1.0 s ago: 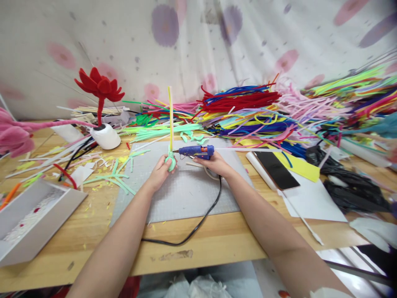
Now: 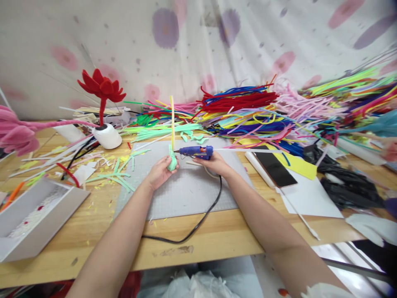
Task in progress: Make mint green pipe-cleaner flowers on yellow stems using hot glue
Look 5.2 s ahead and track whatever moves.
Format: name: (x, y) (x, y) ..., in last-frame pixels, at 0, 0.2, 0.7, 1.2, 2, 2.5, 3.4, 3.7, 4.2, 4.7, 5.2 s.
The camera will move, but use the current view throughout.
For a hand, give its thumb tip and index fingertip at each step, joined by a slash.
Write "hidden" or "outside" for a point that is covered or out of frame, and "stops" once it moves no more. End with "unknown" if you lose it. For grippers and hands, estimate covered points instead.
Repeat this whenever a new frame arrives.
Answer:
mint green flower on yellow stem: (173, 155) (169, 153) (165, 152) (170, 154) (172, 155) (172, 155) (166, 153) (166, 153) (173, 157) stops
blue hot glue gun: (198, 152) (205, 148) (224, 147) stops
left hand: (173, 158)/(175, 159) (169, 155)/(171, 156) (166, 153)/(166, 155) (169, 153)/(172, 156) (171, 156)/(174, 159) (170, 155)/(173, 159) (166, 152)/(167, 156) (165, 153)/(167, 156) (173, 158)/(177, 159) (173, 156)/(175, 158) (174, 157)/(177, 152)
right hand: (194, 161)/(192, 155) (200, 155)/(200, 151) (218, 152)/(223, 152) (190, 158)/(192, 157) (168, 154)/(174, 156) (168, 153)/(172, 155) (187, 151)/(190, 156) (183, 151)/(189, 160) (173, 157)/(174, 144) stops

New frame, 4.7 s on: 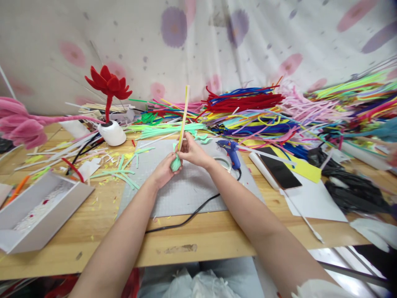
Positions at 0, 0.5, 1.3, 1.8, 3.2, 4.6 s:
mint green flower on yellow stem: (178, 155) (178, 155) (176, 154) (178, 154) (180, 157) (184, 145)
left hand: (178, 154)/(180, 156) (179, 155)/(182, 151) (178, 153)/(177, 156) (178, 154)/(178, 156) (182, 157)/(181, 160) (160, 140)/(170, 142)
right hand: (176, 155)/(179, 143) (177, 155)/(178, 140) (175, 156)/(178, 152) (178, 157)/(180, 153) (180, 159)/(180, 157) (189, 142)/(190, 139)

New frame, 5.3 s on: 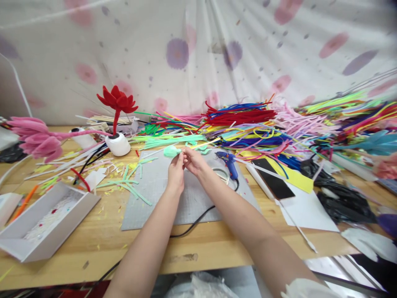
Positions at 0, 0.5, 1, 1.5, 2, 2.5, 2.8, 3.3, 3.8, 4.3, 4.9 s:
mint green flower on yellow stem: (177, 151) (168, 149) (156, 141) (159, 134) (176, 149) (185, 152) (188, 149) (187, 149) (184, 147) (182, 146) (181, 147)
left hand: (183, 152)/(186, 154) (175, 148)/(178, 145) (163, 140)/(167, 141) (164, 139)/(161, 142) (177, 158)/(174, 159) (187, 160)/(183, 164) (188, 156)/(186, 161) (188, 157)/(186, 161) (184, 154)/(184, 156) (182, 151)/(182, 158) (180, 152)/(180, 158)
right hand: (182, 151)/(185, 151) (174, 150)/(176, 151) (166, 146)/(167, 150) (191, 151)/(197, 157) (188, 158)/(192, 162) (185, 159)/(185, 163) (185, 152)/(184, 157) (184, 152)/(185, 157) (184, 150)/(184, 154) (181, 150)/(183, 155) (179, 150)/(183, 154)

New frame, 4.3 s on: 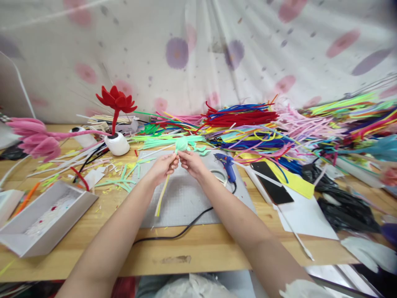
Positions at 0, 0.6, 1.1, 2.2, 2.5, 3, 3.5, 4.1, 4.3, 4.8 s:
mint green flower on yellow stem: (179, 148) (178, 148) (178, 145) (180, 151) (175, 154) (175, 158) (174, 159) (172, 159) (173, 158) (170, 158)
left hand: (179, 153)/(179, 160) (177, 153)/(177, 159) (179, 152)/(177, 158) (182, 155)/(179, 162) (176, 159)/(172, 165) (173, 163)/(168, 168) (172, 164)/(167, 168) (169, 163)/(166, 167) (170, 163)/(168, 167) (168, 162)/(165, 170)
right hand: (178, 152)/(180, 156) (175, 152)/(180, 156) (174, 148)/(176, 152) (177, 155)/(181, 161) (184, 159)/(182, 162) (189, 161)/(191, 167) (189, 151)/(192, 162) (189, 152)/(189, 157) (183, 154)/(183, 157) (192, 154)/(191, 159)

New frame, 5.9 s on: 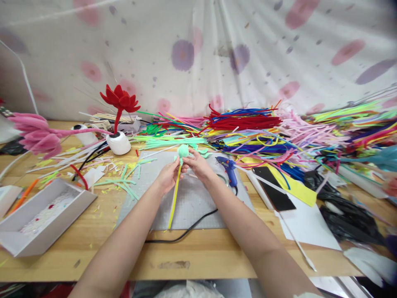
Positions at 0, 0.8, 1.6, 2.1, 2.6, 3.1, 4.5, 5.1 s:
mint green flower on yellow stem: (182, 156) (177, 150) (181, 151) (175, 153) (174, 153) (177, 156) (177, 161) (174, 161)
left hand: (182, 158)/(186, 163) (181, 152)/(179, 156) (182, 151)/(186, 154) (179, 153)/(180, 154) (178, 153)/(183, 155) (183, 161)/(181, 165) (180, 170)/(179, 174) (173, 168)/(171, 173)
right hand: (182, 159)/(184, 150) (176, 166)/(180, 169) (182, 170)/(182, 174) (182, 170)/(181, 176) (182, 173)/(182, 181) (189, 162)/(191, 167) (190, 158)/(193, 155) (196, 148)/(202, 148)

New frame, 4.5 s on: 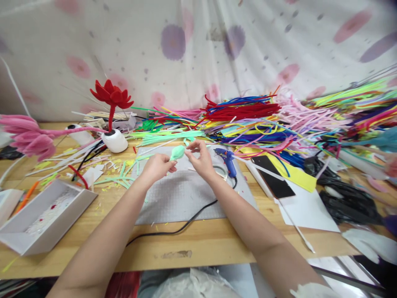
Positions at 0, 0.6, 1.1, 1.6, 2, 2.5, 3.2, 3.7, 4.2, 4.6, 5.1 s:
mint green flower on yellow stem: (174, 156) (171, 156) (167, 156) (169, 158) (170, 158) (174, 159) (173, 153) (174, 156) (170, 154) (168, 159) (164, 158)
white-handled scissors: (217, 170) (217, 170) (217, 170) (217, 170) (217, 170) (217, 170) (217, 170) (217, 170) (217, 170) (208, 170) (200, 166)
left hand: (177, 164)/(176, 168) (170, 162)/(168, 168) (162, 155)/(168, 153) (162, 156)/(168, 156) (165, 156)/(171, 154) (169, 158)/(174, 154) (170, 154)/(173, 156) (172, 156)/(173, 156) (168, 157)/(165, 157) (165, 161)/(162, 163) (162, 161)/(158, 162)
right hand: (186, 151)/(190, 148) (193, 141)/(199, 140) (196, 152)/(200, 152) (196, 157)/(196, 154) (195, 158)/(197, 155) (195, 159)/(196, 157) (194, 161)/(194, 161) (194, 164)/(191, 161) (195, 169)/(193, 160) (216, 175)/(214, 170) (205, 174)/(205, 166)

